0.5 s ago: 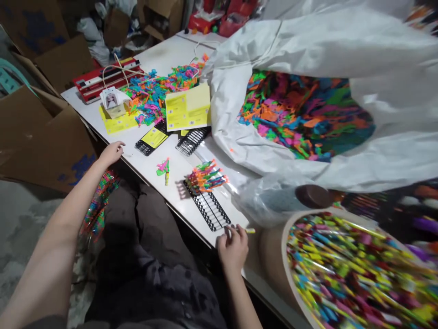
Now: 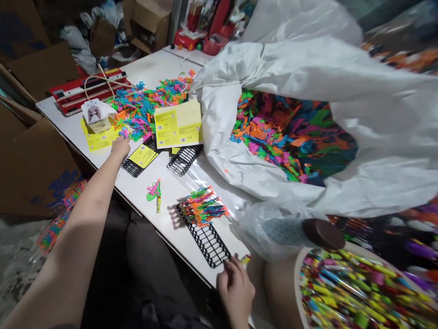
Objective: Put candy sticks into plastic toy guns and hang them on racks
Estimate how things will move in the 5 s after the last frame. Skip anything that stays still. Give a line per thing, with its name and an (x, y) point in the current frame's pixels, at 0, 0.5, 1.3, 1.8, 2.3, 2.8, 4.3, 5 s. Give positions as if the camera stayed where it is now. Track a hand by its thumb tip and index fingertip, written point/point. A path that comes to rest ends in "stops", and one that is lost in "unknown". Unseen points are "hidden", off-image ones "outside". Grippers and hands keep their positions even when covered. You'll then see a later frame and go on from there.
yellow candy stick: (244, 261) (241, 254) (204, 268) (179, 292) (190, 313) (186, 316) (205, 210) hidden
blue and pink toy gun: (125, 134) (112, 149) (158, 297) (171, 308) (164, 314) (160, 305) (222, 212) (199, 203)
left hand: (129, 147)/(132, 141) (111, 152)/(107, 149) (155, 271)/(149, 258) (164, 290)/(166, 278) (170, 319)/(158, 273) (170, 313)/(156, 268) (171, 200)/(163, 192) unknown
right hand: (225, 271)/(225, 262) (223, 267)/(222, 256) (210, 282)/(208, 263) (182, 299)/(175, 283) (182, 319)/(181, 297) (181, 321)/(182, 307) (206, 211)/(205, 208) (197, 206)/(202, 207)

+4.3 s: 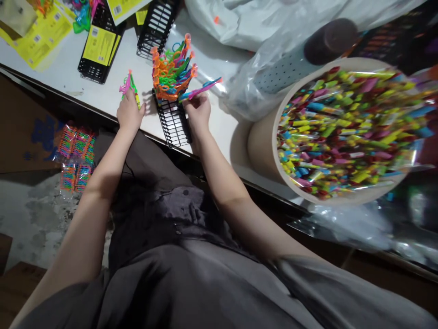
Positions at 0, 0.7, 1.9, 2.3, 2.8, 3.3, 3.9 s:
blue and pink toy gun: (203, 90) (178, 92) (170, 98) (171, 97) (172, 96) (176, 94) (177, 93)
green and pink toy gun with candy stick: (130, 88) hidden (150, 94) (156, 97) (157, 95) (159, 94) (161, 95)
right hand: (185, 96)/(186, 97) (176, 97)/(181, 97) (174, 101)/(181, 101) stops

